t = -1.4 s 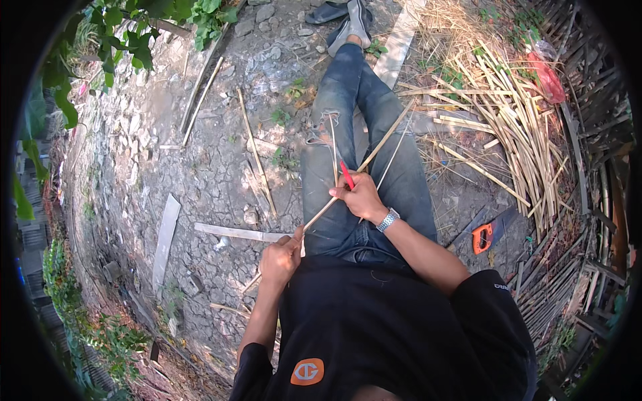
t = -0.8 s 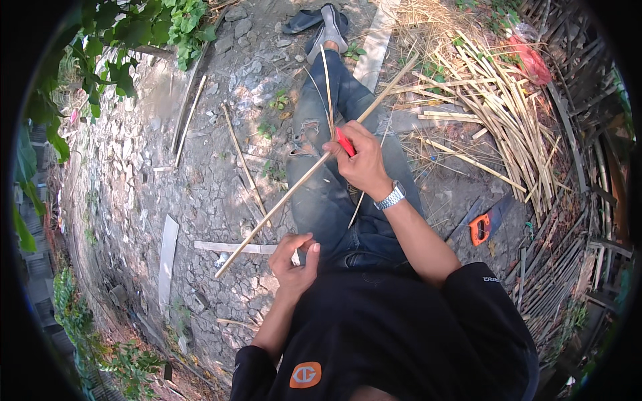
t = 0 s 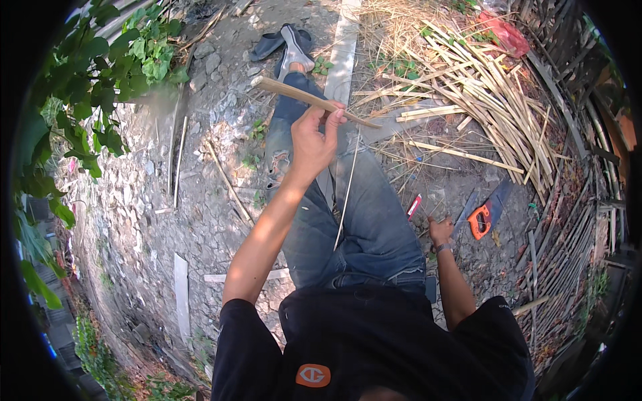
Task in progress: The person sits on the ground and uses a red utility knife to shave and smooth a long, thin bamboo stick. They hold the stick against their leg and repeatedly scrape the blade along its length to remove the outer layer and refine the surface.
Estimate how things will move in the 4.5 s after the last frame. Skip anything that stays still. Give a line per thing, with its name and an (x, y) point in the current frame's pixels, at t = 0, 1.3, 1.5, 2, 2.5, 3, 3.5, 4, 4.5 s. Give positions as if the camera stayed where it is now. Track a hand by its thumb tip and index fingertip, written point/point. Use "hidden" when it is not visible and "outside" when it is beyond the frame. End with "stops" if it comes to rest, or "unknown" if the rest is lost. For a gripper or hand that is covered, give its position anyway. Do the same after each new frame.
long thin bamboo stick: (316, 102) (355, 51) (368, 48) (359, 45) (345, 40) (341, 37) stops
dark-bladed machete: (464, 214) (521, 80) (385, 133) (437, 74) (437, 57) (435, 57) (378, 125) (389, 144) (388, 149)
left hand: (339, 111)/(342, 106) (361, 64)/(355, 60) (375, 68)/(369, 63) (365, 60)/(356, 56) (354, 54)/(345, 55) (352, 54)/(345, 55) (351, 55)/(342, 55) (355, 47)/(345, 50) (349, 46)/(341, 50)
right hand: (428, 217)/(448, 215) (482, 134)/(484, 119) (390, 153)/(397, 147) (402, 138)/(397, 131) (419, 117)/(402, 107) (423, 110)/(406, 104) (392, 138)/(385, 152) (395, 162)/(391, 173) (390, 162)/(395, 168)

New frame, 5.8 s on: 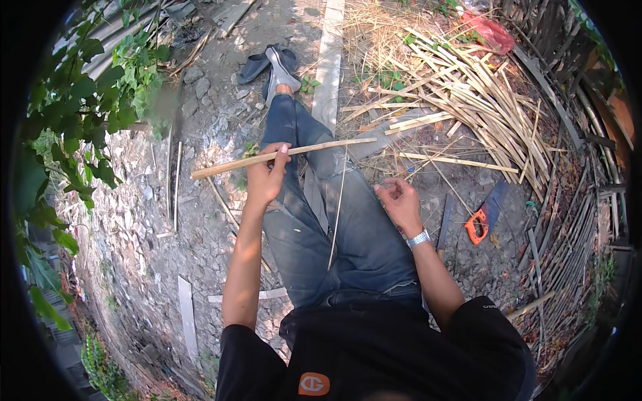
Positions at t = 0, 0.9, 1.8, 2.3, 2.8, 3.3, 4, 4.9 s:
long thin bamboo stick: (284, 153) (326, 201) (331, 180) (310, 179) (303, 196) (297, 219) (303, 209) (321, 228)
red utility knife: (404, 220) (404, 220) (410, 185) (301, 253) (295, 262) (292, 271) (287, 264) (309, 215)
left hand: (286, 147)/(289, 147) (324, 214)/(324, 203) (306, 251)/(309, 245) (301, 254)/(298, 244) (295, 267)/(292, 257) (289, 306)/(287, 295) (291, 299)/(293, 287) (292, 308)/(290, 294)
right hand: (377, 189)/(386, 183) (423, 196)/(425, 197) (412, 185)/(406, 185) (307, 253)/(331, 257) (302, 265)/(326, 264) (298, 269)/(326, 266) (303, 262)/(330, 265) (320, 205)/(319, 215)

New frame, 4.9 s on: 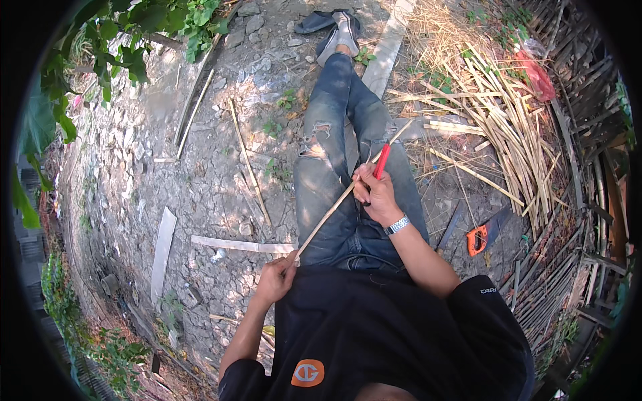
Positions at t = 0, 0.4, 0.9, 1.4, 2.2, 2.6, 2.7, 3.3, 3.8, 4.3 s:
long thin bamboo stick: (348, 190) (346, 168) (366, 144) (333, 139) (324, 179) (323, 189) (337, 180) (352, 173) (351, 178) (352, 146)
red utility knife: (381, 162) (456, 148) (348, 177) (329, 222) (322, 223) (325, 219) (327, 213) (334, 194) (389, 155) (436, 155)
left hand: (294, 266)/(295, 250) (303, 244)/(305, 242) (322, 228)/(330, 225) (310, 229)/(315, 220) (292, 274)/(296, 261) (283, 286)/(290, 274) (280, 273)/(287, 265) (287, 255)/(289, 248) (284, 256)/(285, 250) (307, 235)/(313, 240)
right hand: (363, 165)/(357, 175) (452, 147)/(438, 156) (330, 184)/(330, 192) (325, 226)/(345, 233) (315, 229)/(337, 231) (321, 223)/(341, 232) (329, 222)/(350, 229) (330, 199)/(333, 193) (382, 150)/(377, 158) (421, 152)/(411, 156)

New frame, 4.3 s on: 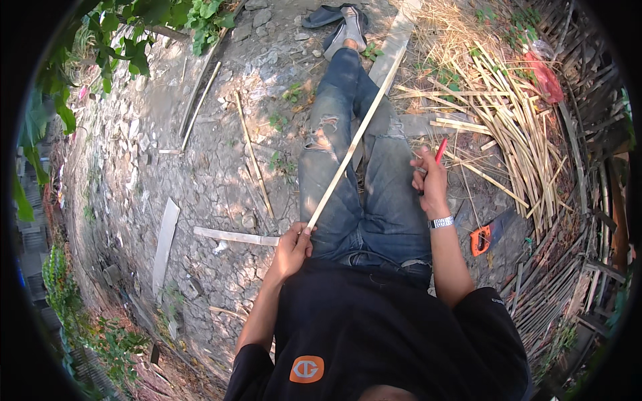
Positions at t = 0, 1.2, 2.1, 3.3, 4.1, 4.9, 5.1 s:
long thin bamboo stick: (356, 140) (352, 144) (330, 174) (331, 179) (337, 180) (339, 175) (341, 173)
red utility knife: (440, 151) (340, 186) (325, 210) (326, 215) (328, 216) (345, 201) (335, 198)
left hand: (308, 228)/(314, 234) (307, 215)/(306, 205) (294, 256)/(294, 242) (294, 261)/(294, 247) (287, 263)/(287, 249) (296, 258)/(293, 244) (297, 255)/(294, 243)
right hand: (426, 148)/(416, 152) (339, 195)/(346, 192) (319, 214)/(340, 216) (322, 219)/(342, 220) (322, 219)/(343, 222) (324, 214)/(338, 202) (320, 208)/(327, 195)

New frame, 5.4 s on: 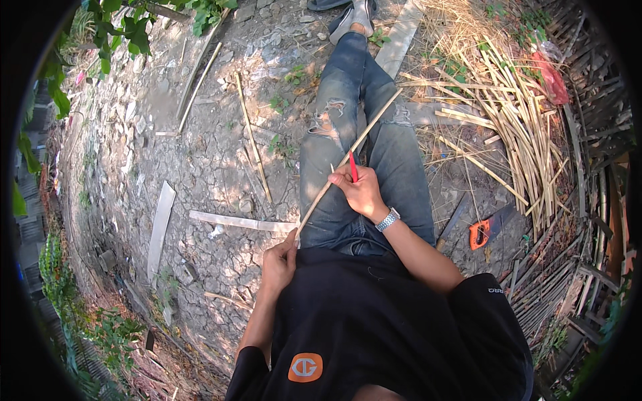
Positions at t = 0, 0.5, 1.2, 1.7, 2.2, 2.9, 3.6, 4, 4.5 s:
long thin bamboo stick: (343, 160) (346, 159) (349, 147) (345, 148) (339, 156) (336, 162) (344, 155) (347, 155) (366, 164)
red utility knife: (353, 167) (447, 145) (342, 177) (332, 200) (327, 208) (326, 212) (341, 195) (324, 194) (361, 175)
left hand: (295, 244)/(293, 234) (299, 240)/(297, 229) (309, 214)/(306, 201) (309, 218)/(309, 205) (303, 234)/(308, 221) (303, 240)/(305, 227) (308, 230)/(307, 217) (309, 230)/(308, 216) (315, 233)/(314, 219)
right hand: (330, 176)/(334, 179) (427, 131)/(424, 131) (332, 182)/(347, 186) (325, 204)/(347, 207) (320, 214)/(343, 212) (320, 218)/(344, 218) (322, 208)/(340, 195) (320, 198)/(330, 197) (342, 194)/(361, 201)

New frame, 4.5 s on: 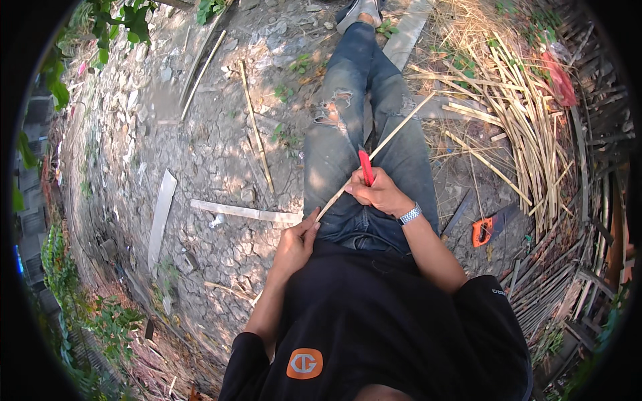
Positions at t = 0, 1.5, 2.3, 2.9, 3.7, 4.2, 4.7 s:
long thin bamboo stick: (371, 156) (342, 144) (340, 155) (334, 123) (355, 138) (330, 176) (341, 161)
red utility knife: (366, 167) (332, 191) (339, 183) (525, 113) (340, 187) (341, 186) (337, 193)
left hand: (317, 226)/(317, 211) (306, 216)/(306, 217) (299, 230)/(301, 229) (291, 219)/(298, 216) (319, 203)/(317, 197) (292, 252)/(288, 240) (296, 234)/(293, 223)
right hand: (346, 186)/(365, 194) (326, 197)/(347, 200) (330, 190)/(353, 194) (536, 98)/(520, 112) (333, 191)/(354, 198) (336, 186)/(355, 193) (330, 199)/(350, 201)

